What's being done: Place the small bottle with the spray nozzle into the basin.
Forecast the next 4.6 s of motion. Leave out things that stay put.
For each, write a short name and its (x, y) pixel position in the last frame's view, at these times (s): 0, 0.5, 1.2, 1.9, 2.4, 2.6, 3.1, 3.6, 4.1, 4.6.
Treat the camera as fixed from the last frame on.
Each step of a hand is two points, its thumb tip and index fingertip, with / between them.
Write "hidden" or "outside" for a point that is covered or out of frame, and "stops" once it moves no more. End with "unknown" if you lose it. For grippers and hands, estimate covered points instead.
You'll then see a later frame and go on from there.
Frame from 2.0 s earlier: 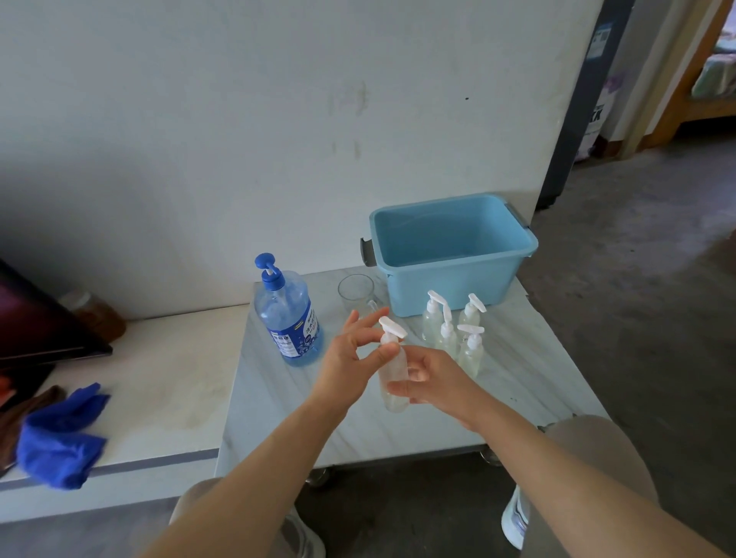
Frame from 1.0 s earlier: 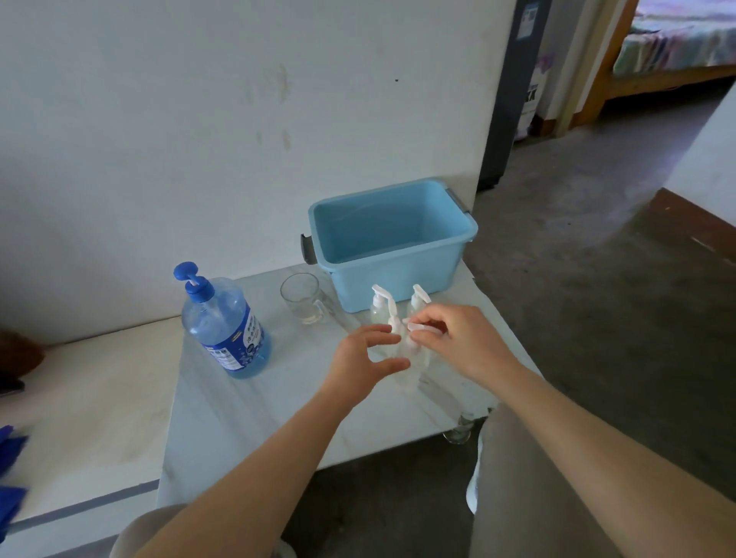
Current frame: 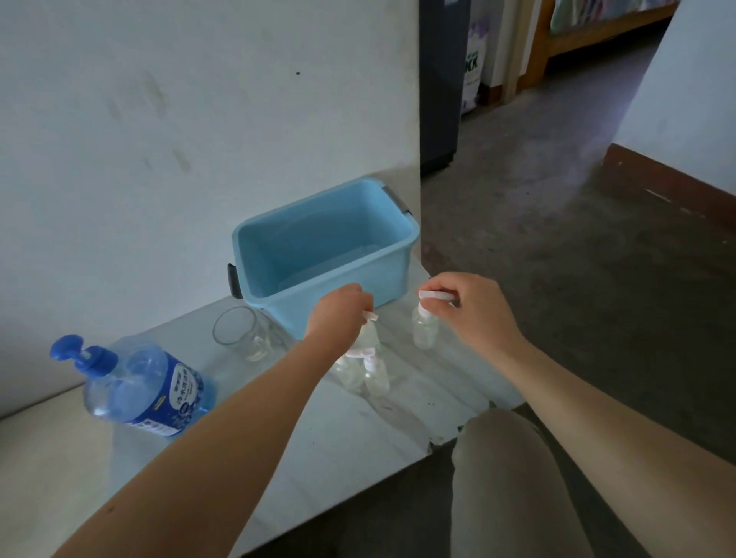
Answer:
small clear pump bottle: (427, 323) (402, 286) (366, 237) (371, 243) (370, 240) (370, 229) stops
small clear pump bottle: (366, 334) (329, 264) (313, 236) (345, 237) stops
small clear pump bottle: (351, 372) (351, 372) (351, 372) (351, 372) (351, 372) (351, 372) (351, 372) (351, 372) (337, 367) (332, 376)
left hand: (354, 313)/(366, 316) (304, 221)/(314, 221) (298, 206)/(312, 208) (330, 212)/(344, 210) (332, 212)/(342, 196) (329, 223)/(333, 204) (300, 260)/(308, 251) (315, 343)/(337, 325) (305, 366)/(324, 354) (307, 352)/(321, 350)
right hand: (425, 298)/(419, 291) (391, 240)/(383, 233) (357, 186)/(351, 192) (359, 203)/(360, 201) (359, 202)/(348, 189) (353, 200)/(338, 179) (346, 258)/(333, 245) (360, 352)/(350, 336) (367, 352)/(358, 350) (379, 356)/(372, 357)

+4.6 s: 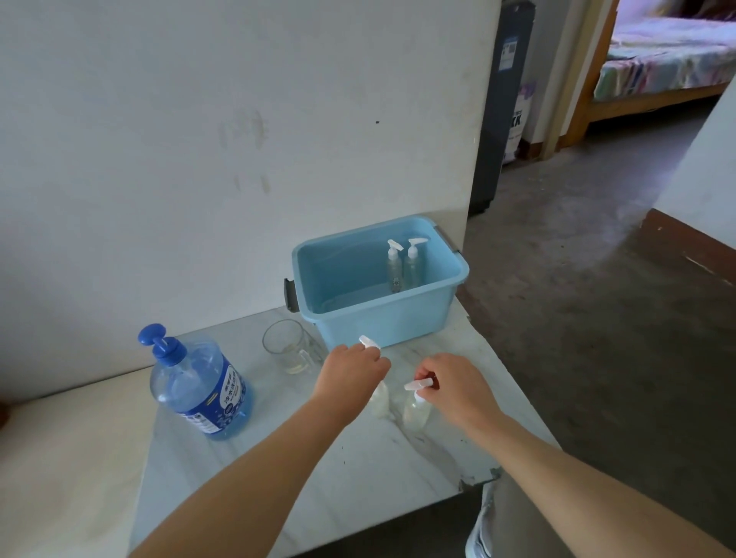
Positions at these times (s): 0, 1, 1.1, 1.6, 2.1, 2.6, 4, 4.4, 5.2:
small clear pump bottle: (416, 407) (410, 244) (412, 245) (414, 263) (418, 267) stops
small clear pump bottle: (377, 397) (367, 249) (374, 253) (395, 265) (399, 266) (397, 274) stops
small clear pump bottle: (368, 351) (368, 351) (368, 351) (368, 351) (368, 351) (368, 351) (243, 380) (245, 370) (279, 349)
large blue pump bottle: (200, 389) (200, 389) (200, 389) (200, 389) (200, 389) (200, 389) (205, 388) (209, 386) (183, 367)
left hand: (357, 370)/(369, 370) (355, 206)/(363, 206) (362, 216)/(369, 217) (387, 253)/(393, 255) (399, 255)/(401, 253) (365, 266)/(368, 260) (170, 358)/(154, 335) (176, 357)/(167, 343) (135, 307)/(143, 309)
right hand: (425, 384)/(417, 384) (420, 211)/(411, 215) (423, 215)/(413, 219) (420, 250)/(414, 253) (423, 256)/(410, 248) (390, 280)/(374, 261) (226, 348)/(219, 348) (233, 341)/(228, 339) (273, 306)/(263, 304)

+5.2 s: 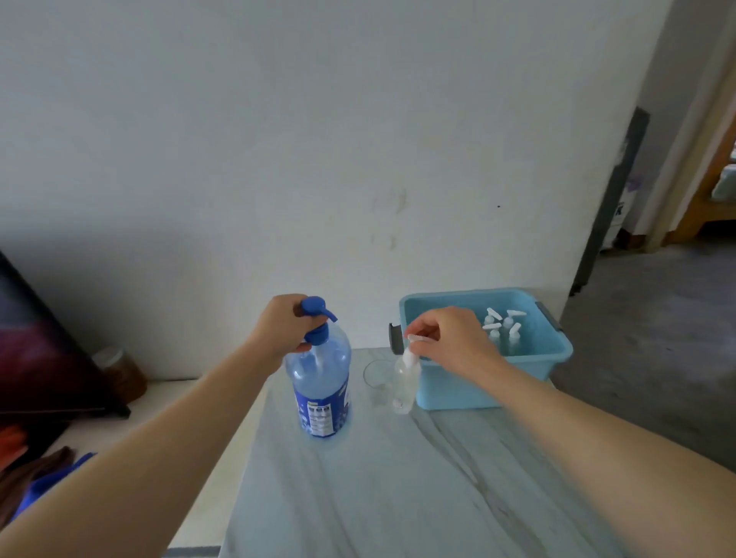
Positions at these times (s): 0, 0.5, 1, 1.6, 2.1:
small clear pump bottle: (405, 380) (471, 300) (475, 315) (476, 338) (478, 335)
large blue pump bottle: (320, 377) (401, 296) (434, 333) (443, 351) (442, 350)
left hand: (317, 321)/(325, 324) (404, 220)/(416, 215) (442, 273)/(448, 273) (453, 289)/(455, 287) (456, 295)/(451, 286)
right hand: (414, 342)/(405, 339) (478, 263)/(470, 256) (478, 286)/(473, 285) (476, 312)/(471, 312) (477, 317)/(470, 307)

